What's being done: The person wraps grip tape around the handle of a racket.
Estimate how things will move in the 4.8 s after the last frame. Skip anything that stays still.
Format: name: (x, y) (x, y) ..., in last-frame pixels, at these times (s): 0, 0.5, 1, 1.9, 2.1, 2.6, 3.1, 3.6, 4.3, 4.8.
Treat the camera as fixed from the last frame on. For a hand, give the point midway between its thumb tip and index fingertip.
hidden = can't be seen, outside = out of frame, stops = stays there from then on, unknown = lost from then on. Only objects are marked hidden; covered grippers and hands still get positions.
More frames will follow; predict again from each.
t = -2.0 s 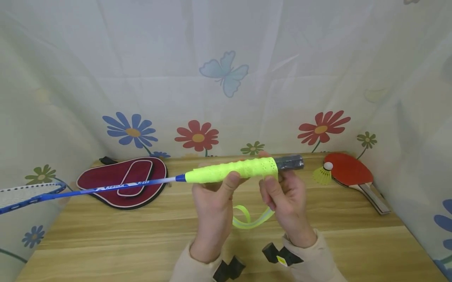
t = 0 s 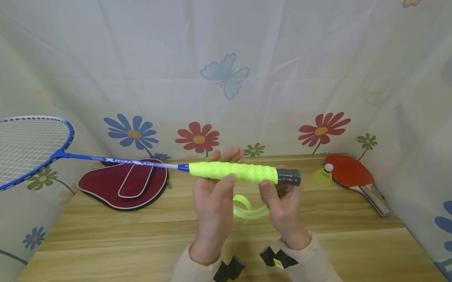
blue badminton racket: (145, 163) (141, 168) (141, 176) (142, 168) (148, 165) (145, 164) (142, 173) (139, 171) (139, 167) (142, 175)
right hand: (257, 179) (256, 178) (255, 178) (257, 177) (263, 176) (266, 180) (264, 182) (261, 181) (262, 174) (264, 178)

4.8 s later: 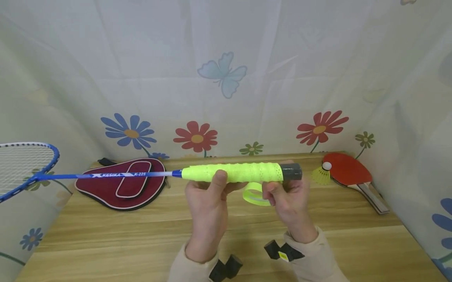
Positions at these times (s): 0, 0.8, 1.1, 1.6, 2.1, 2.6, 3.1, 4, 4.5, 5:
blue badminton racket: (138, 175) (140, 173) (136, 177) (135, 172) (134, 163) (133, 164) (132, 173) (132, 166) (130, 168) (129, 173)
neon yellow grip tape: (238, 172) (239, 169) (236, 167) (234, 168) (233, 170) (233, 166) (232, 167) stops
left hand: (220, 166) (223, 161) (222, 161) (220, 161) (218, 160) (215, 159) (215, 162) stops
right hand: (261, 177) (262, 173) (259, 173) (257, 171) stops

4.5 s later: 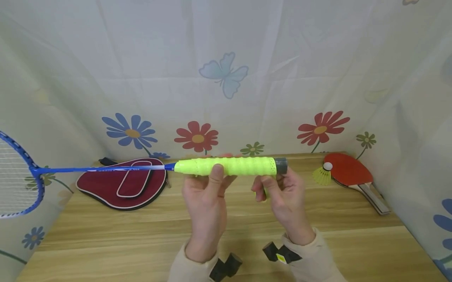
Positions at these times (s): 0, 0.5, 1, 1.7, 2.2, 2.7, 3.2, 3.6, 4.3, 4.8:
blue badminton racket: (131, 168) (131, 173) (132, 167) (129, 168) (128, 170) (135, 161) (125, 173) (122, 170) stops

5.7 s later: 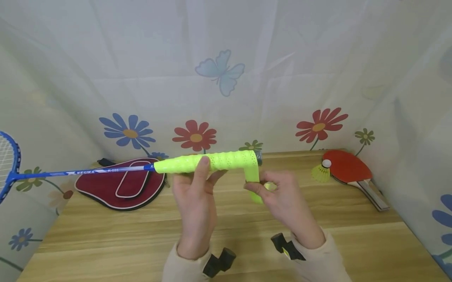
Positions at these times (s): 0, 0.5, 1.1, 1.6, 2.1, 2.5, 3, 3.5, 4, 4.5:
blue badminton racket: (114, 170) (116, 172) (119, 170) (121, 170) (120, 174) (128, 165) (123, 161) (122, 163) (124, 166) (129, 178)
neon yellow grip tape: (214, 161) (214, 161) (217, 163) (220, 167) (219, 167) (227, 162) (225, 164) stops
left hand: (199, 155) (198, 154) (203, 155) (207, 155) (207, 158) (210, 155) (210, 158) (208, 157) (206, 155) (211, 157)
right hand: (241, 185) (241, 176) (244, 167) (249, 169) (250, 164) (257, 163) (256, 166) (258, 171) (259, 171) (260, 160)

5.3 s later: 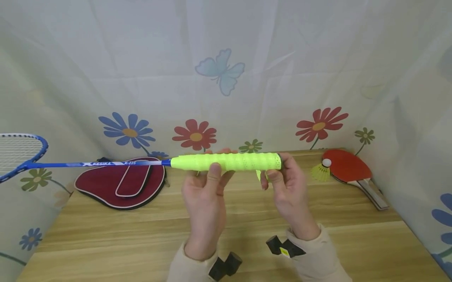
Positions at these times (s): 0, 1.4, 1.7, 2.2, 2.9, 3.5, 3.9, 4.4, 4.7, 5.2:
blue badminton racket: (129, 163) (131, 173) (136, 170) (130, 167) (130, 173) (133, 169) (131, 165) (132, 173) (133, 172) (131, 170)

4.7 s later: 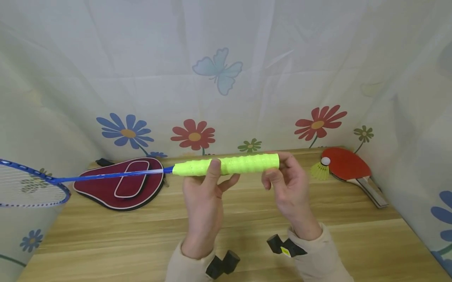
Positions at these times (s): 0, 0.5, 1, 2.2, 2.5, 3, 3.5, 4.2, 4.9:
blue badminton racket: (130, 172) (127, 171) (131, 173) (121, 165) (120, 165) (128, 172) (124, 171) (124, 169) (127, 173)
left hand: (211, 156) (206, 154) (210, 156) (203, 155) (201, 154) (211, 157) (211, 159) (209, 157) (214, 158)
right hand: (260, 163) (256, 163) (259, 163) (253, 168) (252, 170) (257, 163) (257, 162) (257, 164) (260, 162)

